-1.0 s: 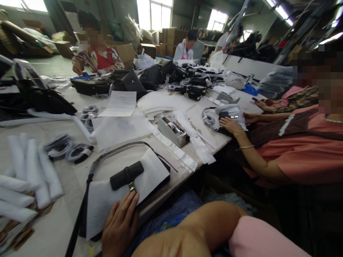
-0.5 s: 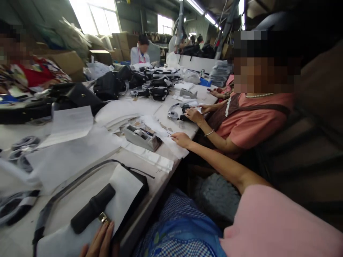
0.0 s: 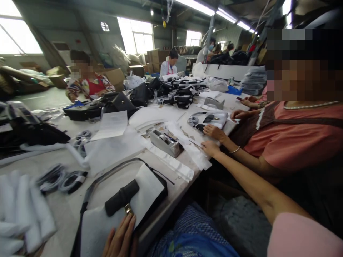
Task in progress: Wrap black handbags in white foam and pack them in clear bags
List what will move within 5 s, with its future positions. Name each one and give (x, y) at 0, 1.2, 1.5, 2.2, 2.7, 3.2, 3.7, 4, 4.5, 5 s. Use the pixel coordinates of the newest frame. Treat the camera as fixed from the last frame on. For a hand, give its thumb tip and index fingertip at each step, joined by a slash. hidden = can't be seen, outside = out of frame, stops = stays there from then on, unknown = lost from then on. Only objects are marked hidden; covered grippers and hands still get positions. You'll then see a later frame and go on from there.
flat white foam pad: hidden hidden hidden hidden (71, 157) (119, 198) (123, 197) (123, 214) stops
right hand: (201, 147)/(202, 147) (134, 208)/(128, 207) (89, 180)/(80, 180) (94, 174)/(91, 175) (69, 162)/(67, 163) (137, 178)/(136, 177) (132, 209)/(121, 195) (135, 214)/(118, 215) (133, 230)/(119, 221) (137, 228)/(123, 219)

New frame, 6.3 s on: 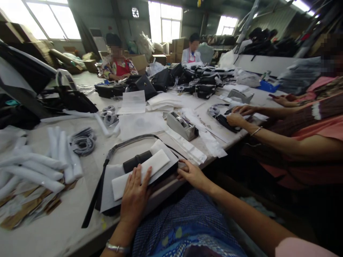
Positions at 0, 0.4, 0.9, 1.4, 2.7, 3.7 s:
white foam tube: (102, 126) (102, 126) (102, 126) (102, 125) (160, 178) hidden
left hand: (148, 184)/(150, 168) (140, 186)/(149, 168) (145, 179)/(147, 166) (153, 171)/(148, 165) (147, 183)/(147, 164) (140, 184)/(149, 167)
right hand: (177, 170)/(176, 163) (177, 166)/(180, 171) (112, 137)/(110, 136) (105, 132)/(106, 127) (180, 170)/(178, 166) (142, 159)/(136, 155)

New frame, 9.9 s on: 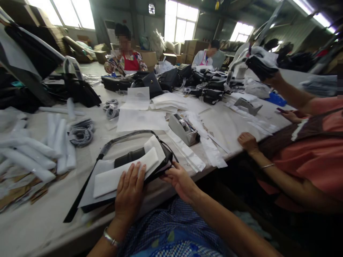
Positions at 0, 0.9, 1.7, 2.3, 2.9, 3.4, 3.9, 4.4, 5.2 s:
black handbag with white liner sheet: (129, 170) (120, 168) (122, 168) (118, 169) (117, 165) (117, 168) stops
flat white foam pad: (128, 173) (117, 172) (118, 172) (116, 172) stops
translucent white wrapping strip: hidden hidden hidden hidden hidden hidden (186, 151) (188, 151) (172, 173)
left hand: (147, 182)/(145, 166) (132, 177)/(133, 162) (131, 178)/(134, 162) (133, 177)/(135, 162) (135, 179)/(133, 162) (137, 178)/(136, 163) (135, 178)/(135, 163) (135, 178)/(135, 162) (131, 177)/(133, 161)
right hand: (166, 172)/(164, 162) (187, 150)/(185, 148) (188, 145)/(186, 146) (218, 206)/(175, 192) (246, 253)/(192, 217) (197, 159)/(193, 153) (192, 156)/(191, 157) (193, 154)/(191, 155) (174, 184)/(173, 187)

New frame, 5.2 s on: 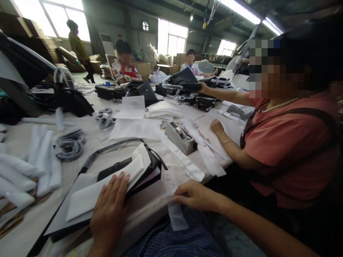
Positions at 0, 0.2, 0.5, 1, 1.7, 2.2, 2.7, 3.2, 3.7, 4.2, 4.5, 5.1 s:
black handbag with white liner sheet: (110, 184) (108, 183) (109, 184) (114, 182) (120, 186) stops
flat white foam pad: (107, 188) (105, 187) (105, 188) (111, 185) (120, 190) stops
translucent white wrapping strip: (171, 187) (171, 188) (165, 205) (151, 223) (151, 223) (151, 223) (135, 152) (129, 145) (137, 145) (130, 137) (134, 139) (131, 141)
left hand: (125, 194)/(127, 176) (125, 194)/(126, 176) (128, 192)/(124, 176) (124, 192)/(126, 176) (132, 200)/(142, 183) (143, 200)/(145, 184) (142, 199)/(144, 184) (142, 199)/(144, 184) (141, 198)/(144, 182) stops
right hand: (173, 199)/(172, 202) (162, 170)/(163, 156) (145, 185)/(142, 171) (149, 162)/(146, 159) (156, 185)/(145, 183) (135, 154)/(137, 155) (135, 158)/(136, 154) (130, 149)/(132, 142) (137, 149)/(138, 148) (132, 145)/(136, 141) (136, 144)/(137, 142) (132, 142)/(132, 144)

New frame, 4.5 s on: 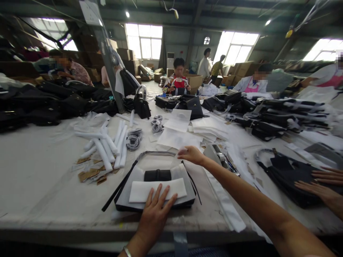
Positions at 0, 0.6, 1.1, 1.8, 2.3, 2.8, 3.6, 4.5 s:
translucent white wrapping strip: (180, 156) (179, 160) (179, 190) (180, 193) (180, 191) (179, 190) (183, 227) (179, 190)
left hand: (171, 207)/(177, 195) (171, 208)/(177, 195) (170, 209)/(177, 196) (169, 209)/(179, 197) (181, 212)/(180, 195) (176, 207)/(181, 195) stops
right hand: (178, 157)/(179, 156) (177, 157)/(176, 158) (189, 194)/(177, 191) (186, 217)/(177, 209) (188, 222)/(178, 206) (199, 230)/(189, 219) (193, 238)/(179, 232) (190, 196)/(178, 194)

